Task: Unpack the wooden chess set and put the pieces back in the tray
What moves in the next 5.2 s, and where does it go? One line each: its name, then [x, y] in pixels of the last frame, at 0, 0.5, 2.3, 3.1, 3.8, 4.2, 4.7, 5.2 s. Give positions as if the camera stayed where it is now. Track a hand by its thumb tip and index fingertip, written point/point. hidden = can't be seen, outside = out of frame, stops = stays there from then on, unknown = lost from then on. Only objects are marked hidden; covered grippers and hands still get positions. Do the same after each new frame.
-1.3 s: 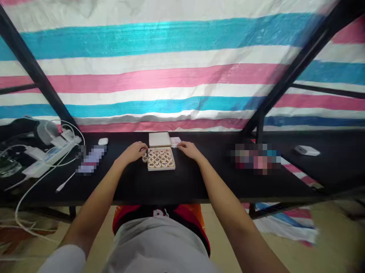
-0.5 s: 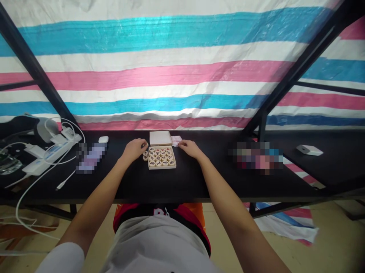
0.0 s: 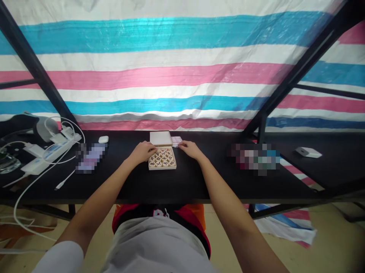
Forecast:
folded red and white chessboard sheet: [177, 141] [177, 141] hidden [183, 143] [183, 144] [183, 144] [184, 145] [184, 147]
round wooden chess piece: hidden hidden hidden [145, 158] [142, 152] [167, 145] [169, 148] hidden
left hand: [157, 150]/[157, 151] [159, 152]/[159, 154] [165, 149]/[165, 150] [146, 157]/[146, 156] [143, 155]/[145, 152] [167, 148]/[168, 147] [169, 148]/[169, 150] [145, 146]/[147, 145]

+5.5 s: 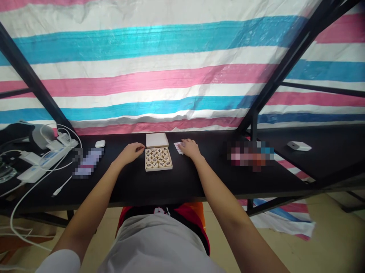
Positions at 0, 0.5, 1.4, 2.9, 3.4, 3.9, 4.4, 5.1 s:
folded red and white chessboard sheet: [179, 147] [182, 149] [180, 149] [159, 146] [159, 147] [158, 150] [156, 143] [160, 146]
left hand: [145, 150]/[146, 150] [147, 152]/[149, 152] [147, 153]/[149, 152] [154, 147]/[152, 149] [152, 148]/[154, 148] [154, 149]/[152, 139] [153, 147]/[152, 147] [159, 154]/[161, 146]
right hand: [180, 145]/[182, 140] [182, 145]/[183, 145] [181, 142]/[178, 139] [164, 151]/[160, 149] [166, 151]/[163, 152] [166, 148]/[161, 148] [164, 147]/[163, 142] [164, 148]/[161, 147]

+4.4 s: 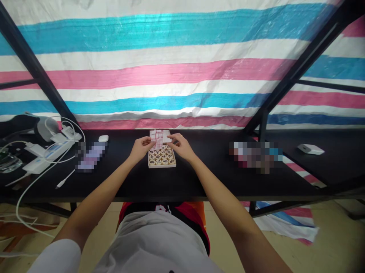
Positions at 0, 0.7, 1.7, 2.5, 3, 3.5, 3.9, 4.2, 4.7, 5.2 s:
orange printed box lid with white interior: [160, 134] [160, 134] [160, 134] [160, 134] [160, 134] [167, 135] [166, 122] [162, 125] [164, 129] [162, 140]
folded red and white chessboard sheet: [160, 139] [163, 143] [163, 153] stops
left hand: [157, 143]/[156, 143] [162, 150]/[165, 143] [158, 147]/[157, 141] [157, 150]/[158, 147] [157, 152]/[159, 148] [158, 148]/[158, 145] [154, 140]/[156, 137] [152, 138]/[150, 132] [143, 132]/[149, 131] [148, 135]/[150, 131]
right hand: [168, 144]/[167, 138] [168, 145]/[165, 143] [167, 147]/[165, 142] [171, 146]/[169, 146] [177, 145]/[170, 140] [177, 141]/[176, 141] [174, 139]/[171, 137] [174, 139]/[170, 136] [173, 139]/[175, 129] [177, 140]/[169, 134]

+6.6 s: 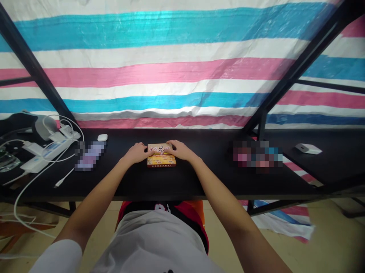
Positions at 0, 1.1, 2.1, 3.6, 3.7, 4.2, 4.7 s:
orange printed box lid with white interior: [161, 155] [161, 153] [163, 146] stops
left hand: [155, 152]/[150, 150] [155, 150]/[151, 151] [156, 141]/[157, 141] stops
right hand: [165, 150]/[165, 144] [165, 150]/[169, 144] [166, 141]/[166, 137] [165, 146]/[163, 145] stops

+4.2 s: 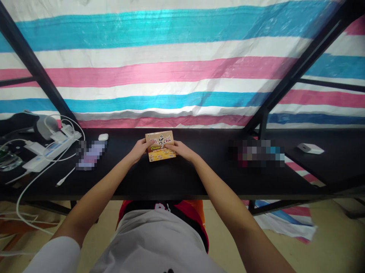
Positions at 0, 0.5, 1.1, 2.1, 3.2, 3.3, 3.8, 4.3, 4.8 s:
orange printed box lid with white interior: [161, 146] [161, 146] [161, 146] [161, 146] [159, 144] [158, 143] [160, 137] [163, 143] [163, 141]
left hand: [157, 141]/[156, 140] [157, 141]/[156, 140] [156, 141]/[156, 140] [157, 141]/[156, 140] [156, 140]/[155, 139] [156, 140]/[154, 138] [160, 144]/[163, 139] [158, 148]/[157, 143] [157, 147]/[154, 142]
right hand: [165, 146]/[163, 145] [165, 146]/[163, 144] [165, 146]/[164, 145] [165, 146]/[163, 144] [166, 144]/[168, 137] [165, 143]/[168, 135] [162, 144]/[164, 135] [169, 142]/[168, 138] [169, 141]/[170, 139]

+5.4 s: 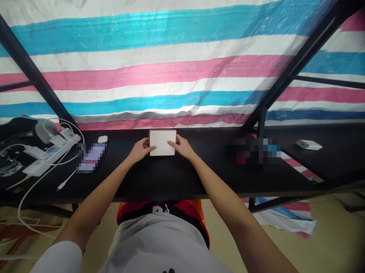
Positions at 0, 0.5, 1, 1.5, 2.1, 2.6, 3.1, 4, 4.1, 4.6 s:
left hand: [156, 148]/[154, 142] [156, 147]/[153, 142] [156, 147]/[153, 142] [155, 148]/[153, 143] [156, 148]/[153, 143] [156, 148]/[153, 143] [153, 147]/[148, 146] [150, 140]/[150, 138] stops

